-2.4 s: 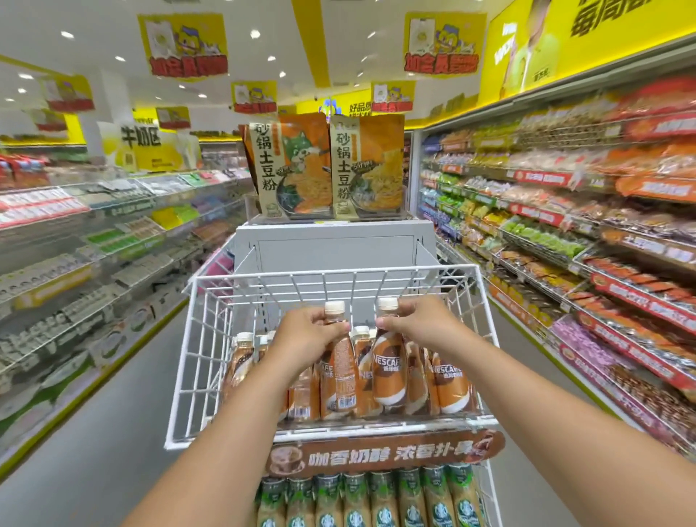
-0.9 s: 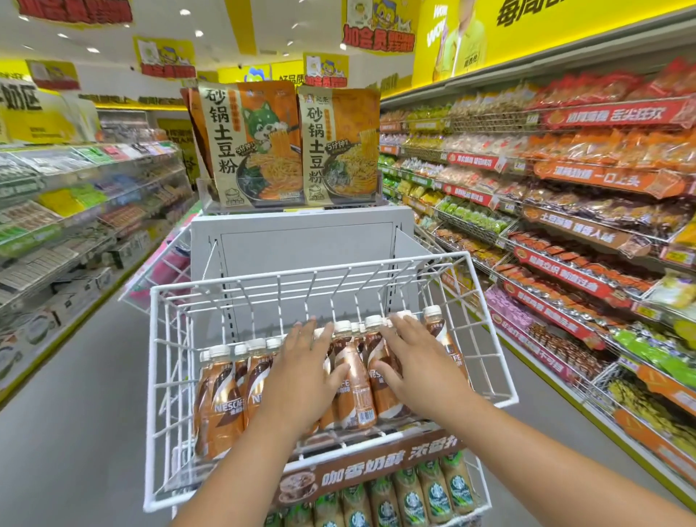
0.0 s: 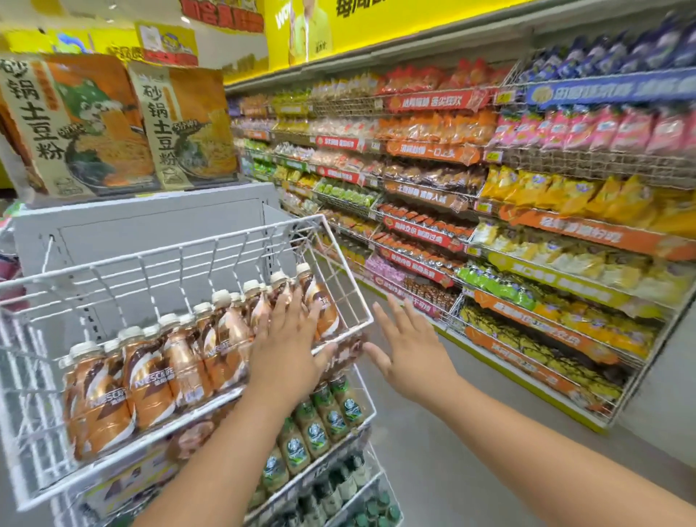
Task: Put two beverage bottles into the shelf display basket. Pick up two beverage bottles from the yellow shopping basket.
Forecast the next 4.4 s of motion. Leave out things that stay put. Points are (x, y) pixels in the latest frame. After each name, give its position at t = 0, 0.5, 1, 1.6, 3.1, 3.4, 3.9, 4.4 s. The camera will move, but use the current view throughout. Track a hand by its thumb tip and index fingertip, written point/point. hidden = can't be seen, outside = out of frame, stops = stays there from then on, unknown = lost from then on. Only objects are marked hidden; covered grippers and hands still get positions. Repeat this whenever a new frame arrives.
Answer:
left hand: (341, 337)/(324, 294) (646, 416)/(612, 356) outside outside outside outside outside outside
right hand: (372, 341)/(383, 300) (692, 430)/outside outside outside outside outside outside outside

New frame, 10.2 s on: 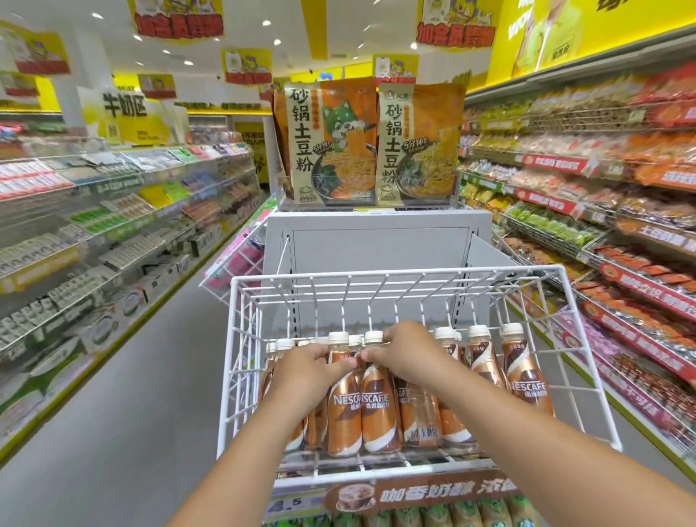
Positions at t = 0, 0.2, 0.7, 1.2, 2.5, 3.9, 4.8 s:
left hand: (357, 356)/(333, 348) (355, 356)/(326, 341) (346, 369)/(326, 320) (359, 422)/(336, 357) unknown
right hand: (360, 350)/(383, 341) (363, 350)/(384, 330) (382, 364)/(382, 342) (409, 430)/(421, 367) unknown

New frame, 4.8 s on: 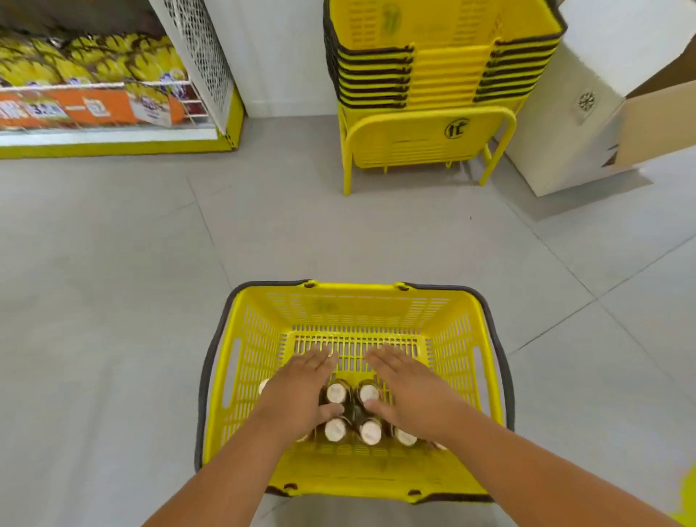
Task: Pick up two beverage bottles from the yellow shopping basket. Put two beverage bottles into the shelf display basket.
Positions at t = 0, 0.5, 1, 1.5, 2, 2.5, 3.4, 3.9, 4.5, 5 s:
Nescafe coffee bottle: (337, 393) (338, 395) (343, 378) (337, 312) hidden hidden hidden hidden hidden hidden
Nescafe coffee bottle: (369, 393) (367, 396) (372, 380) (410, 321) hidden hidden hidden hidden hidden hidden
left hand: (344, 401)/(340, 345) (337, 404)/(338, 385) (351, 390)/(350, 372) (345, 315)/(338, 294) unknown
right hand: (365, 400)/(364, 348) (368, 407)/(356, 383) (374, 392)/(373, 381) (404, 325)/(407, 307) unknown

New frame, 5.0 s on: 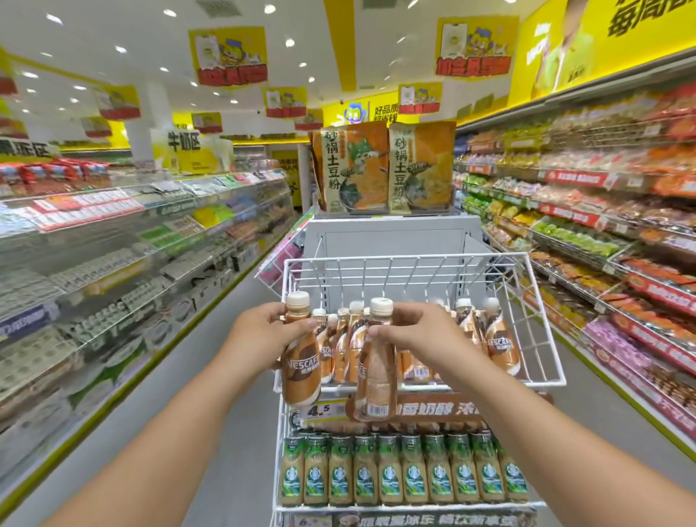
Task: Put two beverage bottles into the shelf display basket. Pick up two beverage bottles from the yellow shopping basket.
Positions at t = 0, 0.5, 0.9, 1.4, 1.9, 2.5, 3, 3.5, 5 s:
Nescafe coffee bottle: (300, 351) (305, 337) (305, 345) (304, 345) (304, 345) (304, 345) (304, 345) (304, 345) hidden
Nescafe coffee bottle: (377, 362) (342, 331) (333, 342) (331, 344) (332, 348) (328, 344) (328, 344) (328, 344) hidden
left hand: (316, 319)/(307, 315) (322, 305)/(304, 304) (318, 318)/(305, 313) (310, 311)/(306, 298) (296, 321)/(290, 298) (288, 342)/(276, 307) (283, 361)/(282, 317) (375, 418)/(380, 360) unknown
right hand: (370, 330)/(372, 325) (332, 302)/(336, 300) (323, 315)/(324, 311) (323, 319)/(327, 312) (323, 322)/(330, 301) (322, 362)/(332, 301) (321, 360)/(341, 317) (406, 428)/(435, 378) unknown

